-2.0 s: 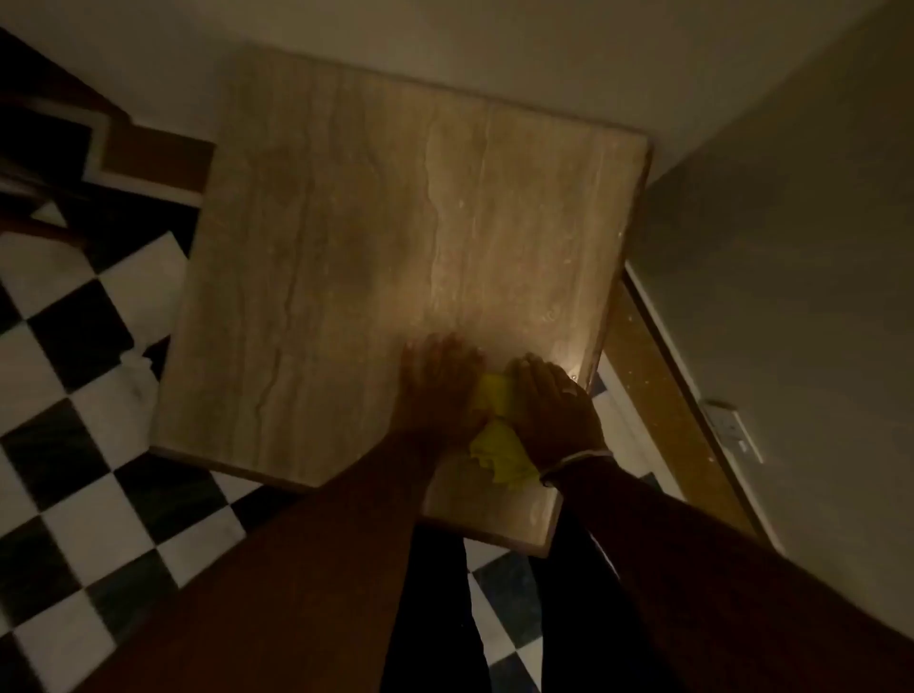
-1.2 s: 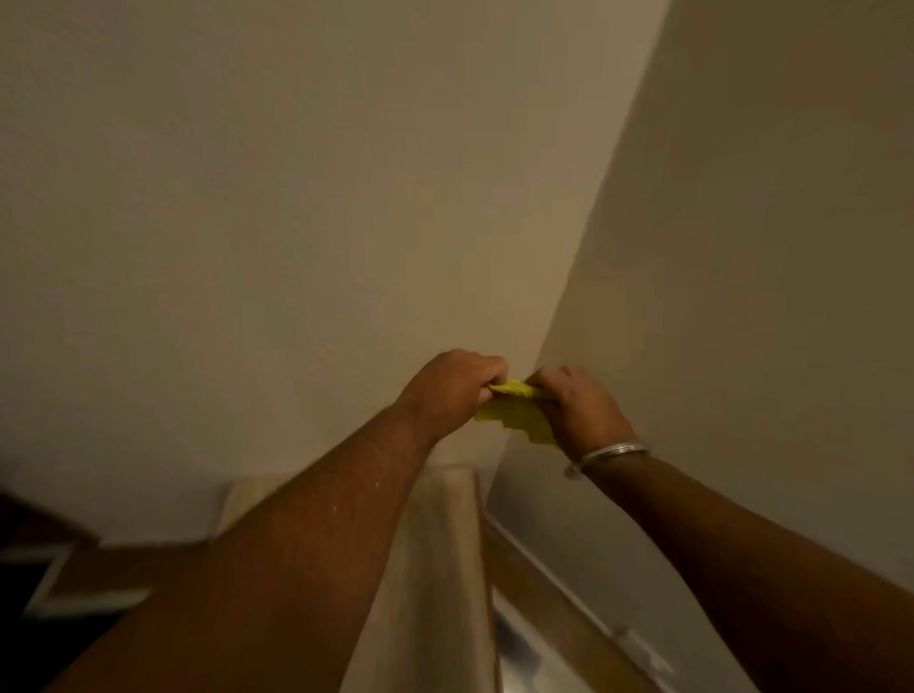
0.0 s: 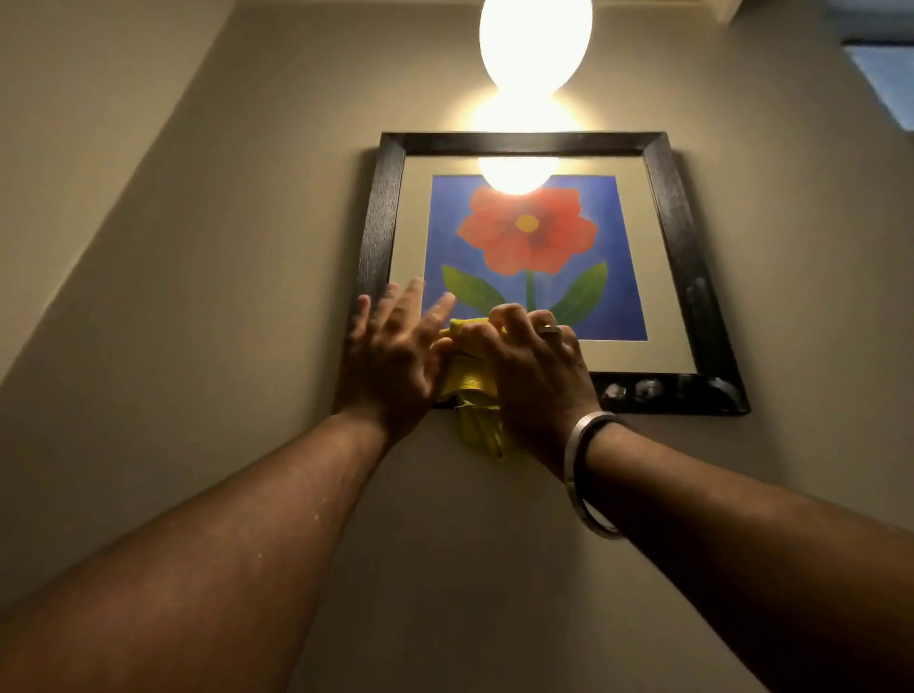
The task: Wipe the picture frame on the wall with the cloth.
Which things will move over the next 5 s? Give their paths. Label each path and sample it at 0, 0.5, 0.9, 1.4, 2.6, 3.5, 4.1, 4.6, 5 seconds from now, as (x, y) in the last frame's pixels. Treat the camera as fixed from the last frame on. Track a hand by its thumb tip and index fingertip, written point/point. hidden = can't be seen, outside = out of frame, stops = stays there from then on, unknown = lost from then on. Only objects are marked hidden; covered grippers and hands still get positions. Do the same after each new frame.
yellow cloth: (477, 380) (473, 369) (570, 358) (623, 379) (503, 393) (674, 360) (680, 339) (643, 202) (686, 386)
left hand: (447, 344)/(445, 304) (426, 353)/(411, 281) (454, 377)/(438, 296) (454, 380)/(446, 302) stops
right hand: (475, 385)/(474, 333) (492, 395)/(498, 343) (544, 388)/(556, 340) (613, 411)/(623, 361) (517, 414)/(511, 376) (685, 408)/(688, 325) (678, 372)/(680, 310) (641, 207)/(650, 180) (675, 423)/(694, 373)

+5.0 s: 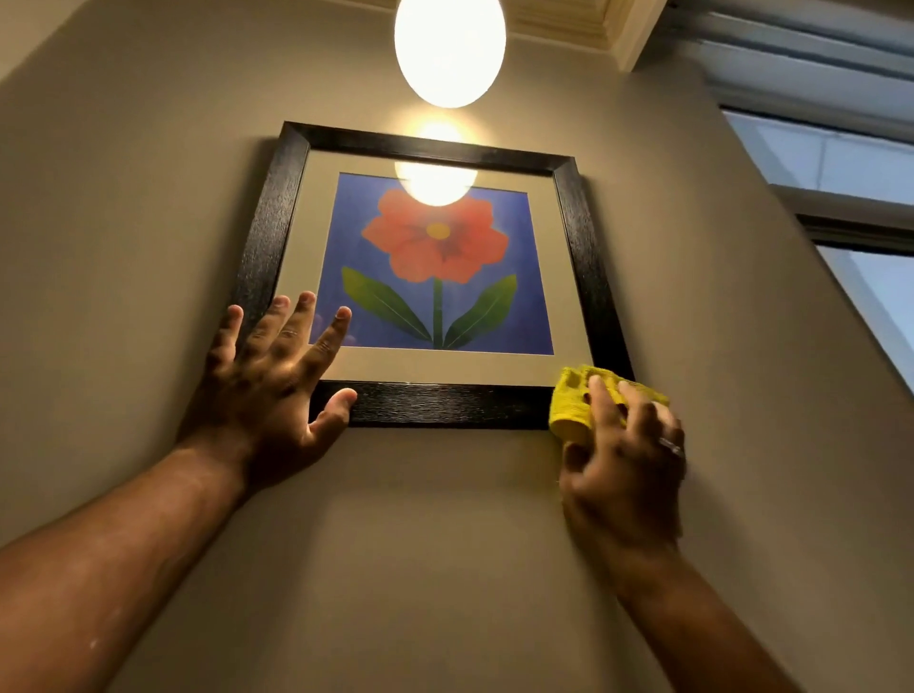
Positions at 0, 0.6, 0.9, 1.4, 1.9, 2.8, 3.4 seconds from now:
yellow cloth: (588, 400) (460, 422) (534, 385) (522, 382) (509, 334) (559, 266) (571, 381)
right hand: (578, 438)/(596, 387) (441, 454)/(426, 392) (486, 408)/(488, 359) (518, 403)/(525, 359) (487, 377)/(476, 325) (571, 278)/(567, 228) (562, 407)/(564, 351)

